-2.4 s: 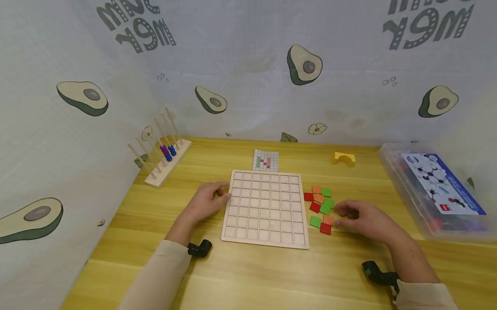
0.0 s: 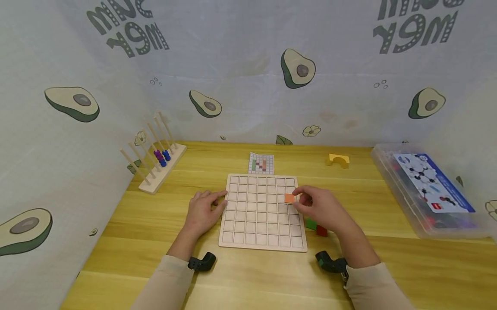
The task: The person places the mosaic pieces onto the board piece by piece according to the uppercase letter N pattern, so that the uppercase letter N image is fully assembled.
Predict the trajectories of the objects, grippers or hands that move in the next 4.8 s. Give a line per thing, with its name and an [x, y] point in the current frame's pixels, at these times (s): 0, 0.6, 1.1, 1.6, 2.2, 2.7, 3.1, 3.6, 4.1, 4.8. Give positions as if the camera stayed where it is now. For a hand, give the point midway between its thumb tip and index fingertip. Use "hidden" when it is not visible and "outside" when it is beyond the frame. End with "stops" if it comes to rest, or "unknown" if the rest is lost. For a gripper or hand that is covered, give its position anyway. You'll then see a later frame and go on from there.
orange square tile: [290, 199] [274, 194] [271, 198] stops
right hand: [303, 203] [287, 197] [284, 200] [284, 201] [289, 197] [323, 186] [329, 190] [326, 191] stops

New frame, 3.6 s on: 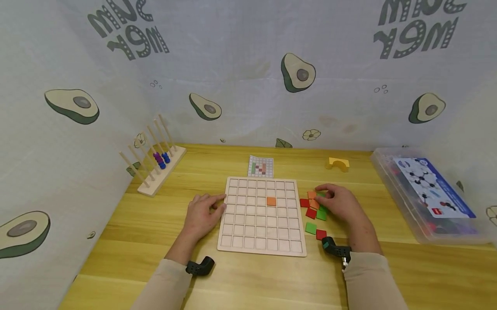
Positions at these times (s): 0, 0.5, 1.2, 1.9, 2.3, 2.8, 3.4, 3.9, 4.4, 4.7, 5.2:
orange square tile: [312, 195] [312, 194] [313, 193] [306, 192] [292, 197] [280, 207] [273, 210] stops
right hand: [326, 195] [324, 195] [324, 196] [318, 195] [303, 200] [291, 211] [285, 213] [283, 212] [291, 207] [306, 204] [324, 205]

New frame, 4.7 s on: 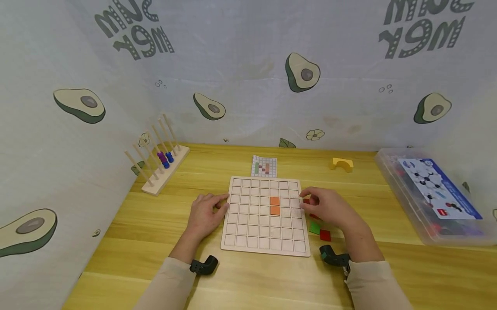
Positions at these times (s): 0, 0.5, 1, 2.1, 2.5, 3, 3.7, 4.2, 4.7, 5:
orange square tile: [317, 204] [317, 204] [317, 204] [318, 203] [318, 203] [319, 203] [315, 203] [298, 211] [285, 219] [276, 221]
right hand: [309, 204] [327, 205] [331, 206] [330, 206] [331, 206] [331, 207] [327, 207] [310, 214] [298, 223] [289, 224]

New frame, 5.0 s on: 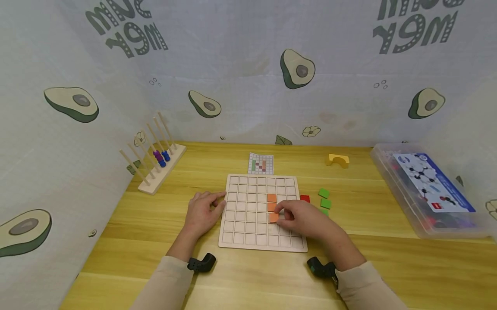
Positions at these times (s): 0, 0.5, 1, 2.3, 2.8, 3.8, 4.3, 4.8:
red square tile: [304, 198] [304, 198] [304, 198] [304, 198] [304, 198] [306, 199] [296, 202] [281, 220]
right hand: [286, 221] [284, 221] [286, 218] [320, 202] [317, 202] [317, 203] [308, 208] [294, 225]

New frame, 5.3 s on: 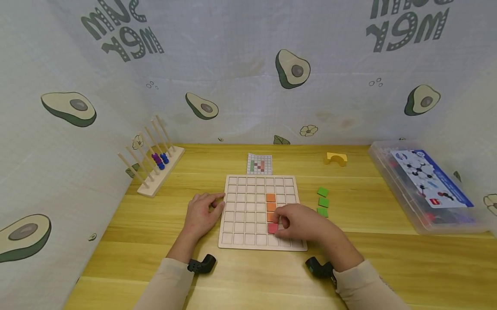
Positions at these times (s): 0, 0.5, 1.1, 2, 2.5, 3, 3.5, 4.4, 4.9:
red square tile: [309, 212] [309, 212] [309, 212] [309, 212] [308, 211] [306, 208] [284, 218] [261, 216] [261, 217]
right hand: [287, 233] [286, 231] [313, 205] [324, 215] [321, 216] [318, 214] [297, 223] [273, 219] [273, 219]

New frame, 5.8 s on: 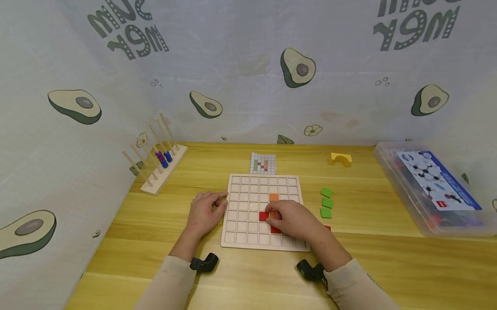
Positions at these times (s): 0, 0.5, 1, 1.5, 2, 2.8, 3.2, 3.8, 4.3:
red square tile: [328, 228] [328, 228] [328, 228] [328, 228] [325, 231] [317, 228] [296, 227] [268, 219] [253, 208]
right hand: [276, 218] [294, 222] [325, 236] [338, 239] [338, 236] [330, 234] [308, 231] [280, 223] [264, 211]

